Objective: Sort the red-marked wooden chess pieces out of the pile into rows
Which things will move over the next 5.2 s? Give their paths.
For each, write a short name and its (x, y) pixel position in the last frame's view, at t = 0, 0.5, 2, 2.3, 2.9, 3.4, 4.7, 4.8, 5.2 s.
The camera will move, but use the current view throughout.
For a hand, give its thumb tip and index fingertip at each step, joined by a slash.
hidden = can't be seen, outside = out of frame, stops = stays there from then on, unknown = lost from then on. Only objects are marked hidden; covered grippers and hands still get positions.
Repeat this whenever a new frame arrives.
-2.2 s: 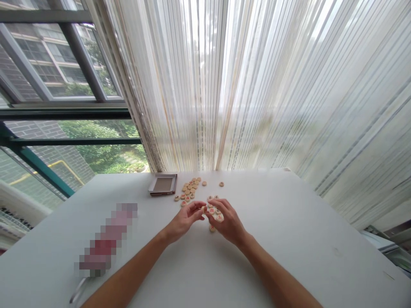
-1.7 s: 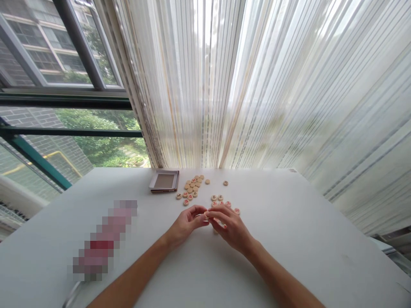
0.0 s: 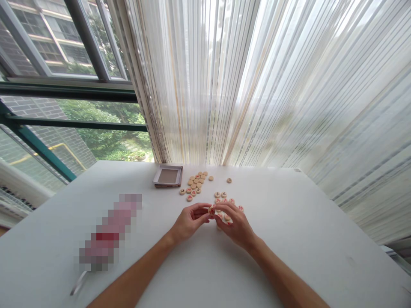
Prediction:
round wooden chess piece with red mark: (212, 210) (211, 211) (212, 218) (211, 215) (208, 214) (207, 221) (211, 216) stops
left hand: (211, 216)/(213, 206) (213, 218)/(213, 209) (212, 224)/(214, 215) (211, 221)/(211, 212) (210, 221)/(208, 213) (208, 223)/(203, 219) (208, 218)/(210, 211) stops
right hand: (218, 215)/(213, 209) (218, 214)/(214, 211) (216, 215)/(214, 218) (218, 215)/(213, 211) (215, 222)/(208, 217) (212, 227)/(205, 223) (214, 221)/(210, 216) (214, 220)/(210, 214) (215, 219)/(215, 214)

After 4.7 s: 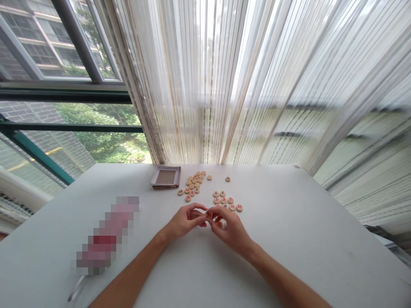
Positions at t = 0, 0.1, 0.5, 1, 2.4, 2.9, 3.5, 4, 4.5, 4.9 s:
left hand: (206, 218)/(208, 211) (206, 219)/(207, 212) (207, 220)/(208, 213) (207, 218)/(208, 214) (209, 218)/(209, 216) (207, 215)/(212, 213) (208, 217)/(210, 211) (209, 221)/(207, 213) (213, 226)/(212, 219) (208, 213)/(205, 209)
right hand: (212, 220)/(208, 216) (211, 220)/(208, 214) (213, 218)/(213, 213) (210, 219)/(216, 219) (210, 220)/(205, 217) (210, 219)/(206, 217) (211, 218)/(205, 212) (211, 217)/(207, 215) (213, 215)/(212, 219) (241, 190)/(239, 190)

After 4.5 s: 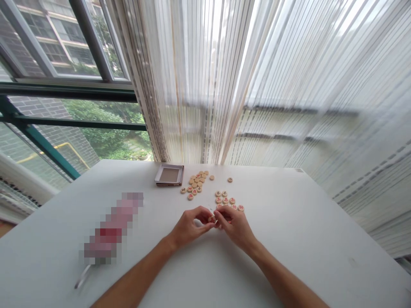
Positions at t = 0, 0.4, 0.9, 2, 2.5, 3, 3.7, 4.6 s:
round wooden chess piece with red mark: (213, 219) (208, 210) (211, 192) (212, 197) stops
left hand: (215, 225)/(214, 218) (210, 212)/(207, 208) (216, 192)/(214, 192) (215, 196)/(214, 197) (215, 196)/(214, 195) (214, 202)/(214, 197) (210, 199)/(211, 193) (203, 190)/(203, 187)
right hand: (215, 214)/(214, 218) (243, 191)/(241, 191) (249, 188)/(247, 190) (247, 189)/(244, 191) stops

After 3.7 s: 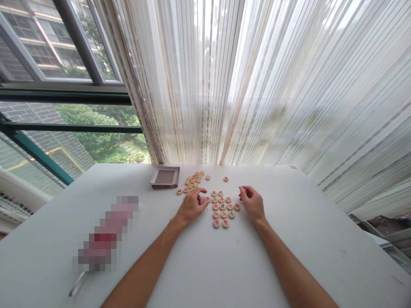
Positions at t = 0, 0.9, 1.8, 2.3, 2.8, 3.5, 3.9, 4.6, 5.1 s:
round wooden chess piece with dark mark: hidden (195, 187) (210, 210) (209, 207) (210, 207) (211, 211) (211, 209) (208, 209) (208, 217)
left hand: (206, 199)/(207, 193) (199, 190)/(199, 187) (212, 215)/(212, 208) (209, 212)/(210, 205) (209, 213)/(210, 204) (211, 218)/(214, 210) (210, 215)/(212, 207) (207, 211)/(209, 207) (210, 216)/(206, 215)
right hand: (241, 187)/(239, 190) (240, 189)/(238, 189) (214, 211)/(212, 209) (213, 211)/(210, 204) (213, 210)/(210, 205) (213, 211)/(215, 212) (216, 207)/(211, 206) (210, 215)/(209, 209) (210, 221)/(208, 219)

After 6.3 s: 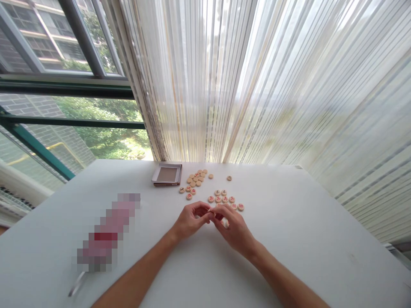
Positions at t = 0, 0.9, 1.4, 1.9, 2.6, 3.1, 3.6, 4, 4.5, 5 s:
round wooden chess piece with dark mark: (211, 212) (214, 211) (214, 209) (213, 210) (212, 211) (214, 209) (214, 216) (216, 212) (215, 171) (216, 186)
left hand: (213, 215)/(213, 211) (214, 213)/(215, 210) (212, 212)/(213, 207) (212, 211)/(213, 206) (212, 211)/(216, 212) (212, 210)/(214, 205) (217, 219)/(218, 211) (219, 216)/(218, 208) (218, 173)/(217, 171) (220, 184)/(219, 184)
right hand: (215, 216)/(211, 215) (215, 214)/(219, 213) (219, 208)/(218, 210) (215, 213)/(214, 206) (214, 216)/(214, 213) (215, 214)/(214, 208) (215, 213)/(216, 212) (220, 207)/(218, 209) (249, 185)/(247, 185) (249, 185)/(246, 185)

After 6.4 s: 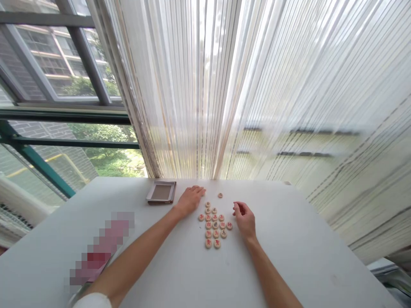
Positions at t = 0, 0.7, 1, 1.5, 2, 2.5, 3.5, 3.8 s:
round wooden chess piece with dark mark: hidden (199, 208) (198, 227) (195, 243) (202, 242) (197, 242) (200, 245) (200, 246)
left hand: (199, 198)/(206, 192) (198, 211)/(201, 206) (196, 230)/(200, 224) (196, 249)/(197, 240) (198, 247)/(202, 241) (200, 250)/(201, 239) (200, 251)/(204, 243) (200, 253)/(205, 247)
right hand: (235, 204)/(234, 204) (219, 218)/(215, 214) (205, 231)/(201, 225) (202, 249)/(196, 244) (205, 246)/(200, 241) (203, 246)/(199, 240) (202, 246)/(205, 246) (203, 246)/(206, 248)

